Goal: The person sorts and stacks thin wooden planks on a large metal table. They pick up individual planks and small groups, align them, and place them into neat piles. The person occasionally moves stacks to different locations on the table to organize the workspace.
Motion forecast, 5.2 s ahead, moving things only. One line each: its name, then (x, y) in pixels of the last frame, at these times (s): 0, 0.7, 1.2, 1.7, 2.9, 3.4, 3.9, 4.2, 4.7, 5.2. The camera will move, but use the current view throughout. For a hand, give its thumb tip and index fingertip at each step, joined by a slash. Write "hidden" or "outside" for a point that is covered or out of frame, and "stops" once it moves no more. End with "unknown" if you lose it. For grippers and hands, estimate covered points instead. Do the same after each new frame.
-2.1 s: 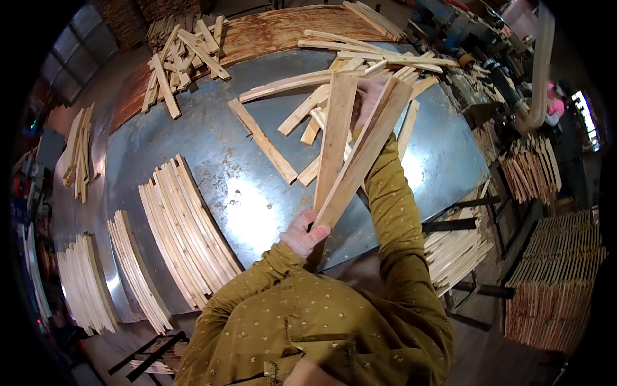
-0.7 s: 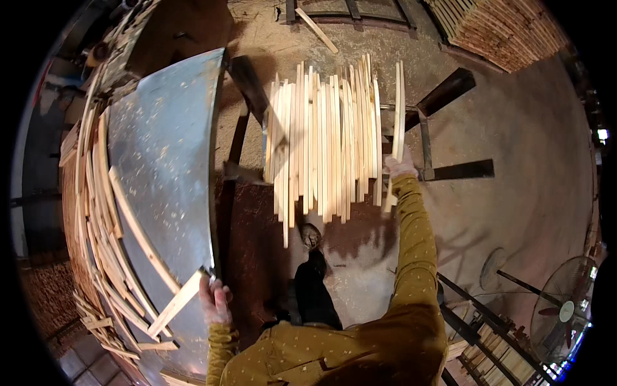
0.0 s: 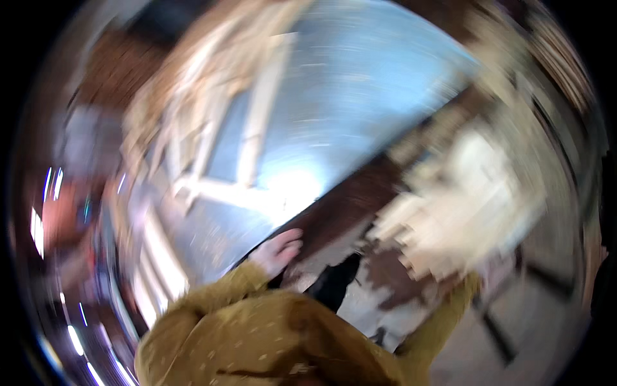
pale wooden plank: (228, 194) (229, 166) (188, 186) (200, 203) (199, 214) (199, 214) (199, 214) hidden hidden hidden
long wooden plank: (175, 147) (175, 147) (175, 147) (171, 133) (180, 159) (183, 179) (200, 215) hidden hidden hidden
tan wooden plank: (189, 171) (189, 171) (189, 171) (189, 171) (180, 159) (187, 175) (211, 213) hidden hidden hidden
thin wooden plank: (166, 152) (166, 152) (166, 152) (166, 152) (194, 132) (190, 164) (184, 199) (183, 211) hidden hidden
wide stack of wooden planks: (164, 259) (164, 259) (164, 259) (164, 259) (164, 259) (164, 259) (164, 259) (162, 236) (166, 236) (115, 216)
left hand: (300, 245)/(300, 232) (206, 215)/(213, 211) (198, 222)/(198, 215) (194, 228)/(202, 226) (181, 199)/(172, 196) (168, 190)/(182, 178) (199, 231)/(204, 240) (164, 246)/(170, 249) (175, 238)/(176, 237) (114, 227)/(118, 220)
right hand: (483, 246)/(498, 244) (257, 199)/(258, 175) (177, 140)/(172, 126) (184, 146)/(193, 133) (208, 138)/(210, 116) (196, 164)/(202, 158) (191, 209)/(198, 193) (184, 215)/(197, 211) (177, 210)/(183, 198) (125, 176)/(127, 166)

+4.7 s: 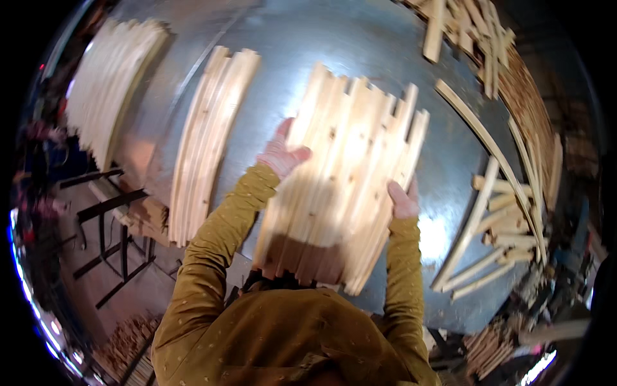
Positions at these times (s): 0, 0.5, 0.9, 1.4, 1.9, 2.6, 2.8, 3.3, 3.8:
wide stack of wooden planks: (337, 179) (409, 48) (357, 126) (332, 162) (294, 168) (174, 136) (164, 129) (164, 122) (171, 126)
narrow stack of wooden planks: (207, 140) (207, 140) (207, 140) (210, 119) (190, 144) (85, 207) (86, 217) (95, 133) (125, 109)
left hand: (308, 153)/(286, 123) outside (313, 123)/(302, 87) (218, 161)/(180, 129) (200, 183)/(165, 158) (108, 241)/(88, 236) (106, 248)/(93, 240) (99, 141)/(80, 128) (121, 120)/(101, 105)
right hand: (395, 182)/(402, 165) (508, 98)/(515, 94) (400, 164)/(419, 137) (372, 207)/(396, 185) (333, 197)/(360, 170) (195, 145)/(227, 118) (179, 143)/(214, 117) (198, 153)/(212, 132) (206, 38)/(215, 21)

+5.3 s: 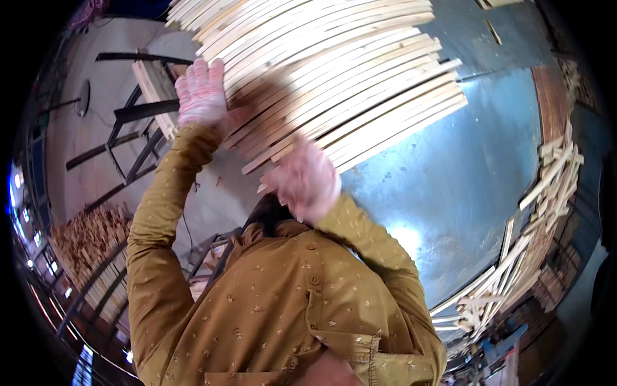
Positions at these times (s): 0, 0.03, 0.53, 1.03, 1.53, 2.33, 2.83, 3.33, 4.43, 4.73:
wide stack of wooden planks: (337, 101) (336, 100) (337, 101) (336, 91) (335, 72) (324, 63) stops
reddish wooden plank: hidden hidden hidden hidden (296, 68) (185, 191) (117, 162) (140, 112) hidden hidden
long pale wooden plank: hidden hidden hidden outside outside outside outside outside (393, 367) (402, 370)
left hand: (242, 105)/(223, 57) (242, 106)/(224, 55) (272, 86)/(260, 25) (280, 85)/(277, 24) (252, 123)/(271, 87) (195, 282)/(192, 249) (122, 178)/(124, 169) (158, 117)/(144, 123) (334, 313)/(343, 306) (433, 361)/(420, 342)
right hand: (280, 190)/(278, 174) (290, 193)/(288, 176) (343, 156)/(380, 146) (341, 139)/(382, 135) (333, 115)/(380, 119) outside (301, 3)/outside (343, 7)/outside (392, 358)/(412, 361) (395, 351)/(412, 356)

